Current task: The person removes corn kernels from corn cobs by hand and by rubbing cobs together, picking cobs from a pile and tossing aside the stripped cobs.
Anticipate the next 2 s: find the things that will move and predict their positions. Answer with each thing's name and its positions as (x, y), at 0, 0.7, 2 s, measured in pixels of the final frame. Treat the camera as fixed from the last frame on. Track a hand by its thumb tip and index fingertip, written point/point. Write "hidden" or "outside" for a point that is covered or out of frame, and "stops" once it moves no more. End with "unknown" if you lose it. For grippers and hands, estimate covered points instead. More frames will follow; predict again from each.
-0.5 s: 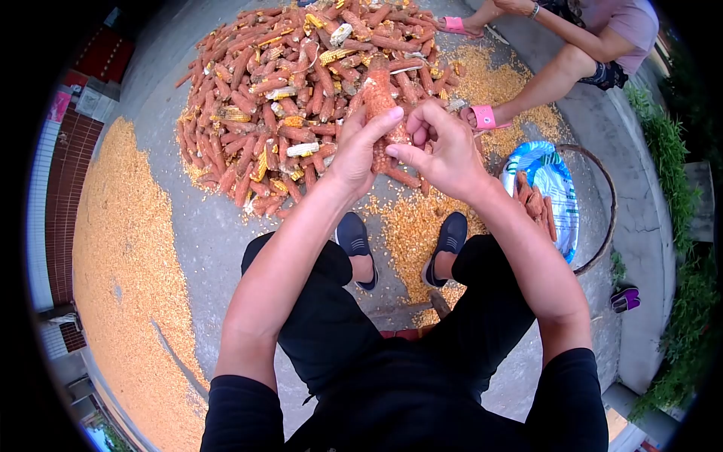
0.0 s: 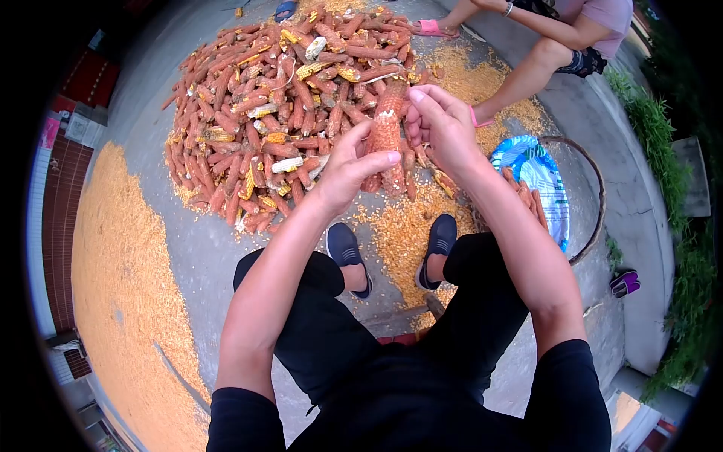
white-speckled corn cob: (385, 141) (393, 160) (371, 153)
reddish corn cob: (394, 113) (412, 124) (394, 144)
left hand: (397, 154)/(396, 127) (392, 145)/(418, 143) (377, 133)/(405, 144)
right hand: (414, 92)/(405, 100) (431, 92)/(422, 97) (417, 99)/(413, 115)

